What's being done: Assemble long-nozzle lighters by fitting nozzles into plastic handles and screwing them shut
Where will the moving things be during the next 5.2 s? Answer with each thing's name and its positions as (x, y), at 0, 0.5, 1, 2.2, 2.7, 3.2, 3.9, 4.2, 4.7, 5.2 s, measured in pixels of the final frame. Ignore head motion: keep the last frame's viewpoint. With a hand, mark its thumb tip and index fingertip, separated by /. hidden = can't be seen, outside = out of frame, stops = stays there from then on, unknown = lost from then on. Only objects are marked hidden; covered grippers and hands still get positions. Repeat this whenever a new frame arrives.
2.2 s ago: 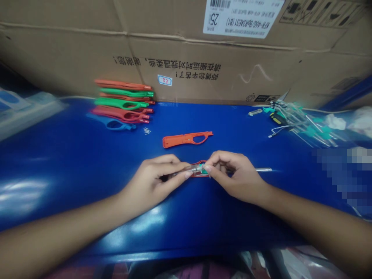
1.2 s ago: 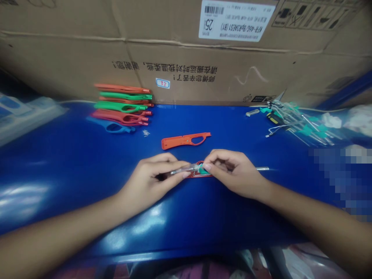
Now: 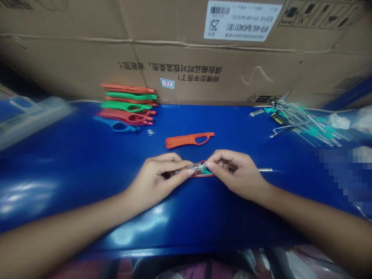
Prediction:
left hand: (193, 172)/(198, 167) (187, 168)/(193, 160) (186, 175)/(192, 170) (182, 174)/(189, 171) (180, 174)/(187, 173) (179, 173)/(187, 168) (178, 169)/(184, 168) (178, 170)/(182, 169) (183, 176)/(187, 164) (188, 184)/(204, 171)
right hand: (207, 164)/(208, 170) (211, 163)/(206, 164) (210, 180)/(199, 166) (213, 170)/(201, 166) (213, 165)/(207, 165) (216, 166)/(205, 164) (213, 181)/(196, 169) (214, 181)/(196, 169) (209, 167)/(204, 163) (211, 172)/(199, 161)

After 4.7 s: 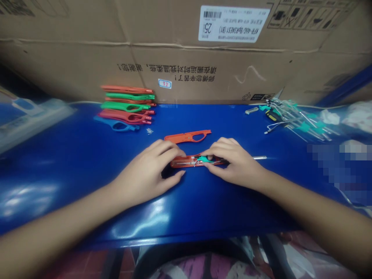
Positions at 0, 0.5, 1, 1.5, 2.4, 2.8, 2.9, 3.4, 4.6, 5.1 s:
orange handle cover half: (187, 137) (187, 137) (187, 137) (187, 137) (198, 143) (196, 149) (196, 149) (199, 143) (199, 144) (198, 200)
left hand: (181, 171)/(185, 160) (186, 178)/(201, 166) (185, 179)/(198, 165) (184, 178)/(199, 166) (177, 151)/(184, 142) (177, 159)/(182, 144) (175, 160)/(178, 145) (181, 167)/(184, 162) (179, 163)/(186, 159) (180, 164)/(187, 161)
right hand: (206, 162)/(201, 159) (208, 167)/(196, 156) (222, 159)/(218, 160) (220, 157)/(215, 158) (218, 147)/(219, 147) (216, 143)/(220, 144) (215, 142)/(220, 143) (213, 140)/(216, 141) (213, 141)/(217, 141) (210, 172)/(207, 176)

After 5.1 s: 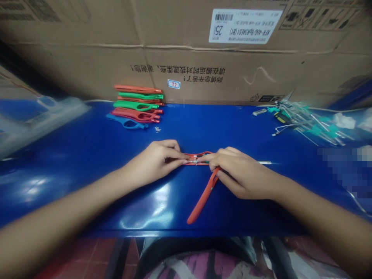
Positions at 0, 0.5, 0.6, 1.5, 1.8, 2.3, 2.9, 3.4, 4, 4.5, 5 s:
orange handle cover half: (203, 197) (201, 194) (201, 193) (206, 154) (207, 148) (201, 154) (198, 158) (198, 158) (198, 155) (202, 153) (202, 158)
left hand: (186, 162)/(193, 159) (187, 162)/(194, 159) (187, 162)/(194, 160) (184, 154)/(191, 149) (186, 157)/(194, 128) (183, 162)/(187, 151) (179, 165)/(183, 156) (181, 165)/(184, 156) (183, 163)/(184, 153) (187, 161)/(184, 156) (189, 165)/(191, 157)
right hand: (216, 171)/(213, 174) (215, 173)/(210, 174) (216, 173)/(211, 175) (227, 148)/(223, 148) (223, 143)/(221, 144) (214, 161)/(210, 148) (210, 164)/(206, 152) (211, 165)/(206, 151) (215, 160)/(212, 152) (218, 157)/(219, 156) (216, 161)/(217, 159)

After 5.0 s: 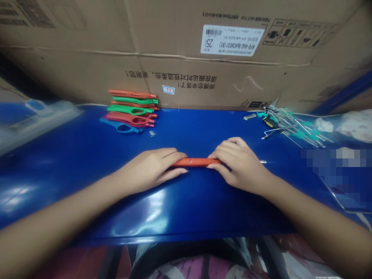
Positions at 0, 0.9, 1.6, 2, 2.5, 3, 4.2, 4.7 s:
orange lighter body with metal nozzle: (196, 163) (194, 175) (196, 168) (194, 163) (192, 160) (181, 151) (191, 158) (192, 155)
orange handle cover half: (196, 161) (194, 172) (196, 166) (194, 161) (192, 158) (181, 149) (191, 155) (192, 151)
left hand: (183, 169)/(185, 161) (187, 183)/(189, 172) (184, 177)/(184, 170) (183, 170)/(186, 162) (180, 166)/(178, 163) (173, 157)/(171, 153) (184, 170)/(186, 157) (183, 163)/(182, 153)
right hand: (209, 164)/(210, 162) (204, 180)/(195, 171) (212, 169)/(213, 168) (209, 168)/(212, 162) (209, 163)/(209, 155) (220, 151)/(217, 150) (215, 160)/(211, 158) (215, 162)/(211, 156)

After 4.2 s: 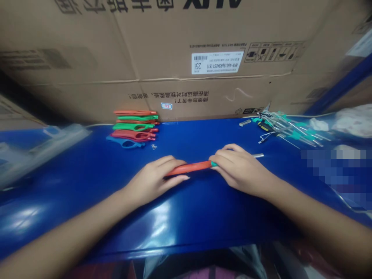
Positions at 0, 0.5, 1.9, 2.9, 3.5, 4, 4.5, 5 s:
orange lighter body with metal nozzle: (191, 167) (192, 166) (198, 171) (197, 174) (198, 178) (198, 179) (204, 176) (204, 174)
black and yellow screwdriver: (263, 127) (263, 127) (263, 127) (260, 122) (170, 149) (164, 147) (214, 148) (218, 149)
tiny silver screw: hidden hidden hidden hidden hidden (142, 153) (183, 163) (186, 167)
left hand: (185, 180)/(186, 167) (184, 173)/(182, 164) (188, 180)/(192, 165) (185, 183)/(189, 169) (187, 190)/(196, 176) (187, 190)/(194, 176) (191, 186)/(198, 170) (188, 176)/(195, 173)
right hand: (214, 167)/(210, 166) (213, 170)/(209, 165) (207, 167)/(206, 170) (258, 125)/(260, 123) (173, 152)/(168, 145) (169, 150)/(167, 143) (224, 139)/(226, 138) (228, 140)/(229, 140)

